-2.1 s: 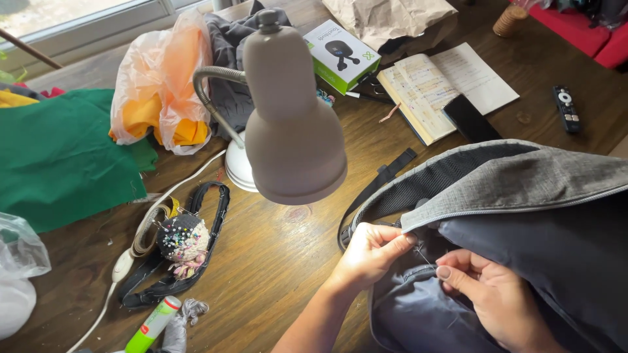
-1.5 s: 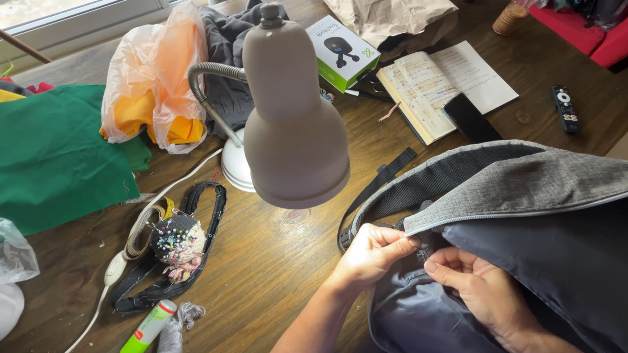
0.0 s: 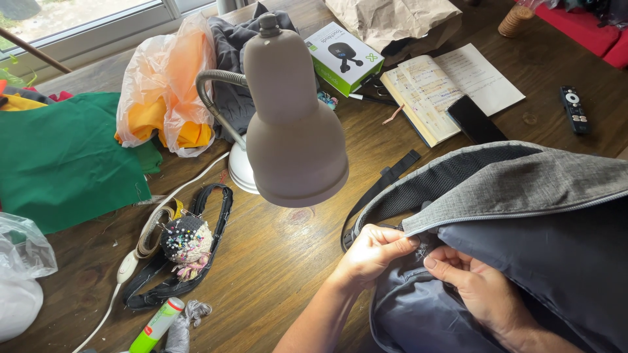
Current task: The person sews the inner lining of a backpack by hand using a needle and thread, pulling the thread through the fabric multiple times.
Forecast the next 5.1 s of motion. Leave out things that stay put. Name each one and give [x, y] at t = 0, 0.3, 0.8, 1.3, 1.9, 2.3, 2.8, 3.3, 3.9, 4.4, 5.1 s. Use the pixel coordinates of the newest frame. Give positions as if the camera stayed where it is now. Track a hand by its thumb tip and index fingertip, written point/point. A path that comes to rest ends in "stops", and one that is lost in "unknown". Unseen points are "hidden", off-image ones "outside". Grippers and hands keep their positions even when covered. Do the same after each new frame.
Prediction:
right hand: [429, 263]/[431, 260] [428, 264]/[430, 261] [428, 263]/[429, 259] [428, 263]/[430, 260] [429, 261]/[431, 261] [431, 260]/[434, 259] [434, 261]/[435, 257] [435, 260]/[436, 258] [430, 259]/[433, 258] [436, 265]/[438, 258] [425, 253]/[424, 248]

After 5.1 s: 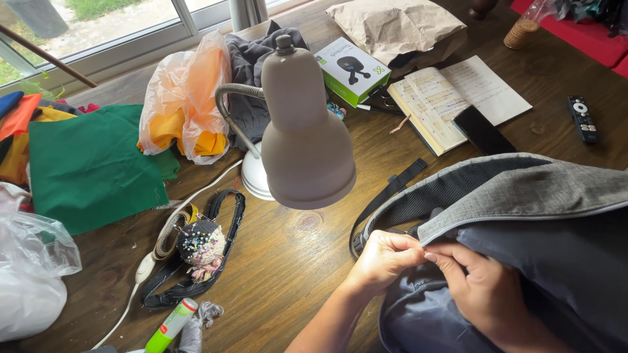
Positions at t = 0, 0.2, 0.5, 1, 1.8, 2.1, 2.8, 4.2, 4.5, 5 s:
left hand: [429, 255]/[425, 260] [431, 256]/[431, 255] [431, 258]/[424, 263] [430, 256]/[431, 254] [430, 242]/[417, 258] [434, 249]/[428, 261] [434, 254]/[431, 262] [435, 269]/[436, 266] [435, 269]/[439, 264] [437, 271]/[437, 270]
right hand: [432, 256]/[431, 251] [436, 248]/[439, 243] [437, 256]/[436, 256] [480, 279]/[479, 280] [472, 274]/[473, 291] [476, 290]/[465, 288] [456, 266]/[457, 264] [457, 261]/[449, 253] [454, 260]/[445, 253] [450, 263]/[442, 261]

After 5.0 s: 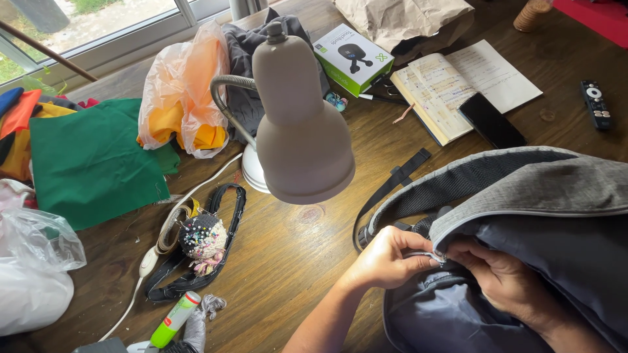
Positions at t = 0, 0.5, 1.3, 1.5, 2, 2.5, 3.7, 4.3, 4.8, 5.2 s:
left hand: [439, 263]/[439, 262] [440, 267]/[441, 263] [440, 266]/[437, 259] [442, 269]/[437, 263] [441, 271]/[442, 264] stops
right hand: [452, 255]/[444, 253] [457, 256]/[450, 250] [454, 260]/[444, 262] [468, 251]/[450, 263] [465, 248]/[457, 258] [469, 252]/[453, 274] [467, 249]/[465, 278] [464, 253]/[457, 279] [463, 257]/[455, 266] [461, 262]/[461, 273]

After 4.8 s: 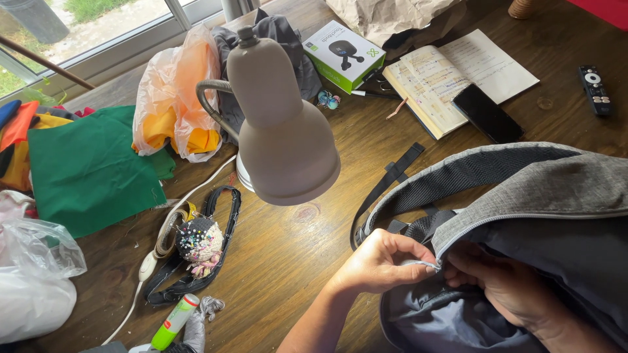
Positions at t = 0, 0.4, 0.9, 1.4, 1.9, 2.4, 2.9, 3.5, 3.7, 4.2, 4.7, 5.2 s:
gray backpack with dark lining: [522, 245] [523, 246] [524, 248] [526, 249] [526, 249] [527, 250] [528, 250] [527, 248] [527, 250] [527, 250] [530, 255] [538, 260]
right hand: [457, 253]/[450, 263] [454, 258]/[455, 269] [457, 257]/[455, 272] [459, 256]/[454, 271] [456, 261]/[455, 275] [463, 260]/[455, 272] [463, 260]/[452, 261] [465, 252]/[452, 265] [457, 254]/[457, 266] [455, 256]/[454, 267] [447, 263]/[439, 265] [445, 298]/[433, 282]

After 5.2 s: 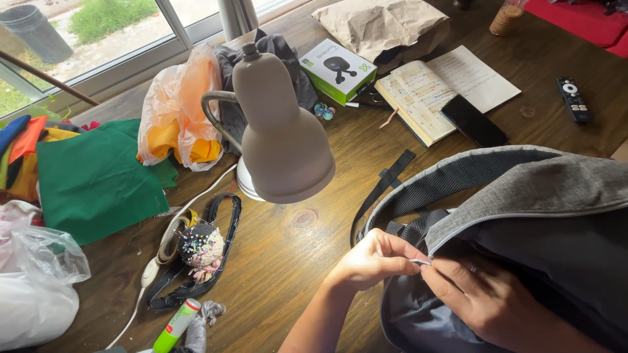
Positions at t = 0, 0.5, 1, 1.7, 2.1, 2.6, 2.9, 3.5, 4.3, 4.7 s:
gray backpack with dark lining: [518, 245] [524, 246] [501, 214] [473, 211] [467, 216] [464, 218] [464, 220] [472, 212] [484, 214] [488, 215]
sewing needle with thread: hidden hidden hidden [397, 252] [389, 269] [384, 280] [387, 263] [399, 259] [411, 250] hidden
left hand: [416, 269]/[427, 262] [415, 264]/[420, 260] [380, 216]/[378, 212] [388, 223]/[373, 222] [390, 237]/[375, 234] [391, 243]/[372, 243] [396, 241]/[374, 248] [399, 238]/[401, 231] [405, 236]/[404, 237] [407, 236]/[407, 239]
right hand: [436, 284]/[424, 269] [422, 296]/[419, 282] [388, 250]/[395, 259] [413, 275]/[400, 272] [398, 290]/[383, 285] [387, 315]/[376, 318] [404, 289]/[386, 281] [411, 276]/[406, 274] [415, 255]/[419, 263] [413, 256]/[420, 263]

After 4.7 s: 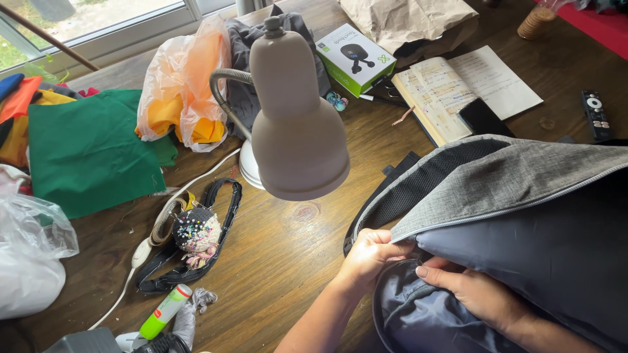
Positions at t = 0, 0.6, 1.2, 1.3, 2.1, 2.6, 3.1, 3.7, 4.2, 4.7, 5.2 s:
gray backpack with dark lining: [504, 234] [505, 234] [509, 238] [508, 237] [518, 246] [520, 248] [522, 249] [519, 250] [521, 254] [535, 270] [505, 223]
left hand: [414, 246]/[413, 249] [412, 247]/[402, 254] [412, 272]/[408, 268] [409, 268]/[406, 268] [416, 271]/[413, 266] [415, 273]/[411, 274] [418, 273]/[412, 273] [419, 279]/[417, 276] [419, 281]/[414, 279] [476, 349]/[510, 242] [391, 210]/[367, 205]
right hand: [418, 267]/[425, 275] [413, 270]/[420, 277] [412, 272]/[418, 275] [412, 276]/[422, 281] [435, 277]/[434, 273] [419, 275]/[420, 278] [417, 278]/[427, 284] [417, 278]/[422, 283] [425, 291]/[425, 291] [414, 289]/[410, 270] [401, 254]/[405, 256]

